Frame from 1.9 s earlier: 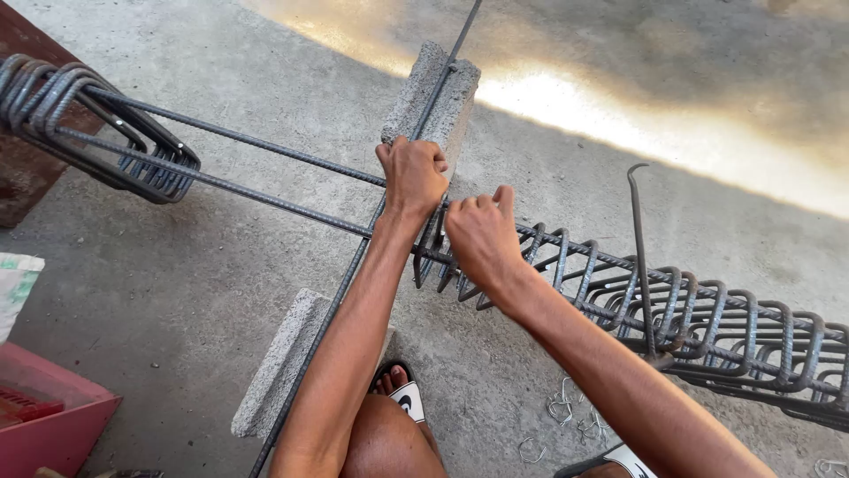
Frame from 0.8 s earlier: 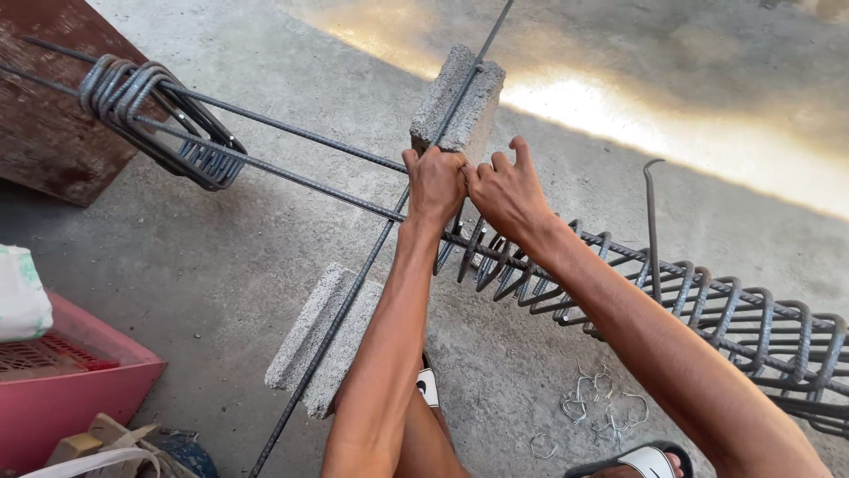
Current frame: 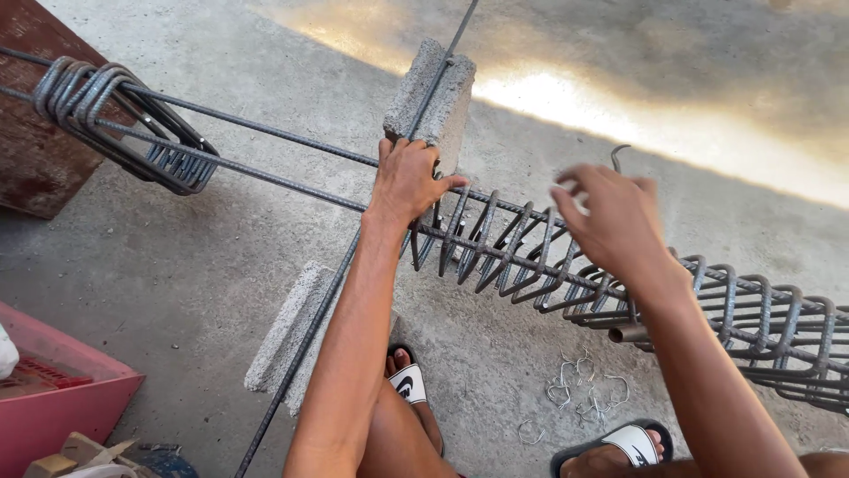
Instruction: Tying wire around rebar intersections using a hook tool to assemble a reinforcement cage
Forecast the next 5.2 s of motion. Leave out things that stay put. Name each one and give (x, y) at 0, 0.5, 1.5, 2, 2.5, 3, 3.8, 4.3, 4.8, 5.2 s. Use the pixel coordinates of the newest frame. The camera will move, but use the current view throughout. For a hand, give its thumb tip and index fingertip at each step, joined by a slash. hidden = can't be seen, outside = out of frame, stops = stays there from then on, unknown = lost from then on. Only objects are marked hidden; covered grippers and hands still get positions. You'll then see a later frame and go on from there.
steel rebar tying hook: (626, 308) (628, 260) (504, 274) (476, 263) (462, 261) (450, 264) (457, 265) (462, 260) (498, 251) (520, 235)
left hand: (468, 182)/(435, 170) (458, 166)/(432, 176) (446, 163)/(430, 157) (448, 158)/(429, 150) (447, 156)/(427, 148) (446, 157)/(427, 152) (438, 156)/(422, 145) (437, 154)/(417, 145) (437, 157)/(419, 149) (434, 152)/(426, 157)
right hand: (554, 189)/(560, 185) (623, 295)/(639, 281) (525, 311)/(495, 300) (491, 299)/(464, 280) (472, 299)/(448, 278) (455, 299)/(434, 276) (466, 303)/(453, 280) (477, 296)/(453, 274) (518, 282)/(504, 264) (550, 276)/(539, 247)

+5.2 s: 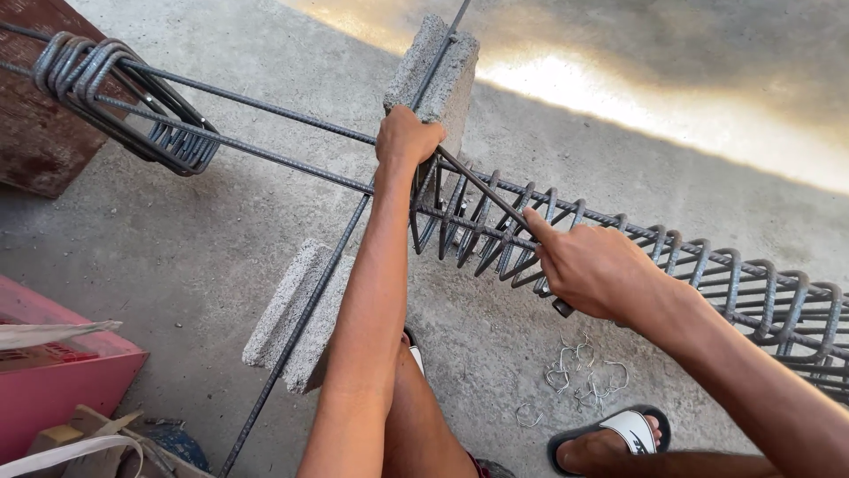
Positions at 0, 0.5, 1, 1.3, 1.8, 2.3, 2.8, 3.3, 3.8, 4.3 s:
steel rebar tying hook: (511, 212) (509, 219) (521, 218) (517, 219) (515, 227) (504, 217) (566, 239) (554, 249) (490, 231) (436, 221)
looped silver tie wire: hidden hidden (439, 161) (438, 158) (438, 157) (426, 142) (429, 150) (430, 144) stops
left hand: (431, 134)/(422, 139) (430, 131)/(420, 145) (424, 134)/(424, 147) (423, 132)/(424, 146) (418, 134)/(416, 130) (417, 159)/(443, 143) (445, 167)/(441, 153) (454, 157)/(439, 148) (423, 166)/(402, 164) (424, 179)/(406, 177)
right hand: (541, 256)/(531, 227) (530, 312)/(530, 229) (583, 288)/(544, 224) (566, 313)/(537, 227) (564, 325)/(538, 230) (538, 302)/(526, 223) (581, 337)/(576, 257) (572, 353)/(567, 267) (490, 315)/(495, 246) (429, 272)/(444, 221)

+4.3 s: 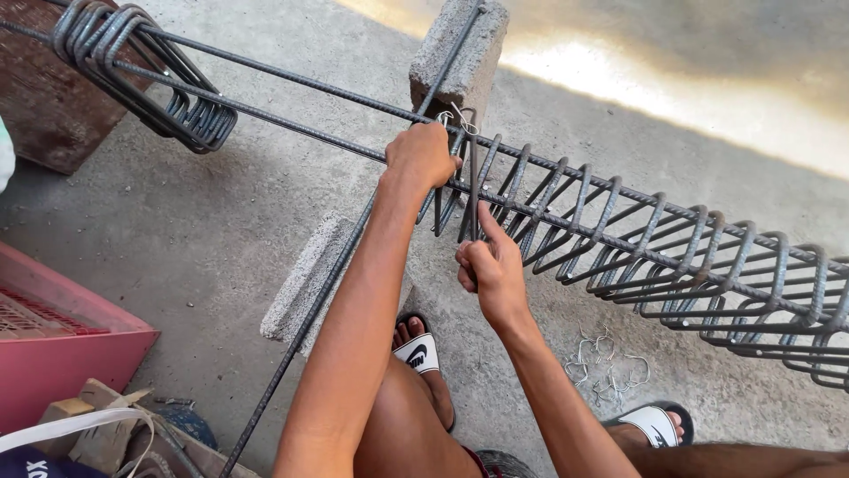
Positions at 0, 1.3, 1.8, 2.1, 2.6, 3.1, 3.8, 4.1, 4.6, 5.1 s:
steel rebar tying hook: (474, 199) (508, 196) (500, 197) (491, 197) (515, 200) (523, 207) (511, 206) (550, 213) (569, 216) (569, 216)
left hand: (454, 160)/(436, 158) (485, 186)/(465, 196) (478, 188)/(466, 203) (475, 188)/(464, 202) (479, 182)/(468, 185) (507, 189)/(504, 214) (496, 184)/(497, 209) (516, 170)/(514, 174) (547, 205)/(531, 203) (541, 204)/(527, 204)
right hand: (468, 250)/(480, 200) (501, 255)/(513, 205) (485, 265)/(505, 212) (458, 278)/(493, 220) (475, 289)/(512, 226) (481, 285)/(516, 228) (470, 286)/(506, 233) (505, 298)/(540, 241) (550, 284)/(567, 230) (550, 293)/(567, 235)

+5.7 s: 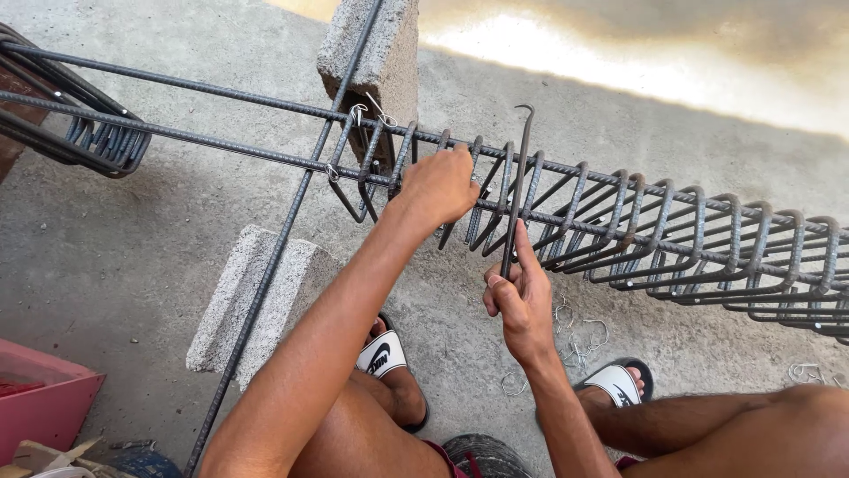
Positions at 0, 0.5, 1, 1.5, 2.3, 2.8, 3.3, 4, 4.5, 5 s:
steel rebar tying hook: (517, 197) (519, 197) (507, 199) (545, 197) (548, 198) (729, 204) (798, 260) (713, 232) (635, 138) (574, 154)
short bent silver tie wire: hidden hidden hidden hidden hidden hidden hidden hidden (563, 228) (546, 189)
left hand: (475, 185)/(459, 168) (495, 191)/(488, 188) (491, 190)/(485, 188) (499, 190)/(486, 177) (489, 191)/(476, 179) (553, 264)/(550, 257) (527, 408)/(519, 393) (533, 385)/(535, 384) (563, 213)/(537, 228) (548, 183)/(545, 190)
right hand: (496, 283)/(518, 221) (486, 276)/(516, 221) (476, 283)/(507, 224) (518, 281)/(546, 221) (523, 274)/(547, 217) (696, 309)/(721, 220) (784, 357)/(804, 278) (681, 326)/(735, 249) (592, 192)/(610, 231) (551, 208)/(548, 221)

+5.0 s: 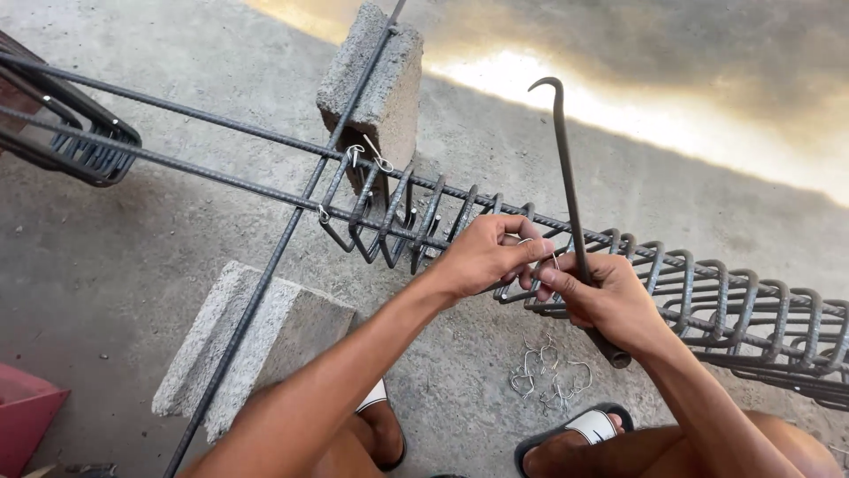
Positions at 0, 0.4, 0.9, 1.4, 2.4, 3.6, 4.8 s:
steel rebar tying hook: (574, 219) (598, 219) (595, 212) (602, 234) (571, 223) (592, 198) (551, 186)
short bent silver tie wire: (544, 252) (561, 255) (563, 252) (568, 275) (553, 252) (582, 248) (536, 231)
left hand: (546, 249)/(543, 254) (553, 251)/(553, 261) (553, 247)/(554, 256) (571, 255)/(573, 264) (563, 232)/(553, 247) (591, 255)/(574, 255) (513, 226)/(494, 252)
right hand: (548, 272)/(543, 283) (571, 270)/(554, 274) (575, 272)/(559, 282) (582, 279)/(560, 280) (573, 240)/(559, 275) (589, 237)/(578, 274) (553, 223)/(568, 259)

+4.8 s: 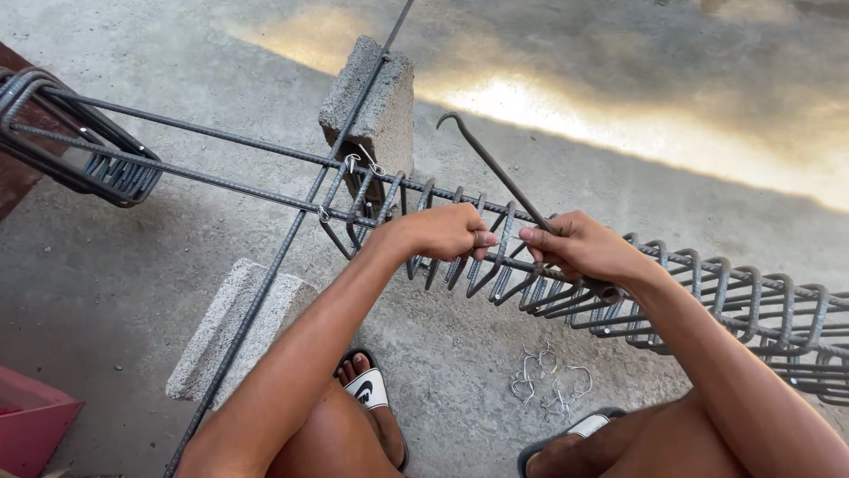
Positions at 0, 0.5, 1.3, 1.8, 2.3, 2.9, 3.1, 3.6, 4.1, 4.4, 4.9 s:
steel rebar tying hook: (520, 197) (533, 205) (532, 202) (542, 220) (531, 232) (520, 250) (518, 252) (529, 218) (544, 205) (551, 213) (521, 240)
short bent silver tie wire: (509, 239) (522, 246) (526, 244) (534, 251) (531, 260) (529, 274) (525, 271) (527, 238) (532, 236) (540, 244) (524, 256)
left hand: (488, 236)/(472, 261) (510, 245)/(489, 275) (517, 249)/(500, 272) (527, 235)/(519, 250) (544, 226)/(506, 243) (551, 237)/(495, 270) (546, 232)/(492, 269) (525, 220)/(507, 243) (524, 229)/(494, 244) (531, 243)/(502, 244) (525, 242)/(490, 263)
right hand: (524, 230)/(542, 264) (531, 242)/(555, 275) (539, 244)/(543, 256) (549, 262)/(544, 277) (532, 288)/(527, 287) (540, 306)/(536, 313) (522, 296)/(536, 316) (528, 252)/(561, 291) (534, 238)/(569, 284) (544, 245)/(554, 275) (538, 262)/(541, 265)

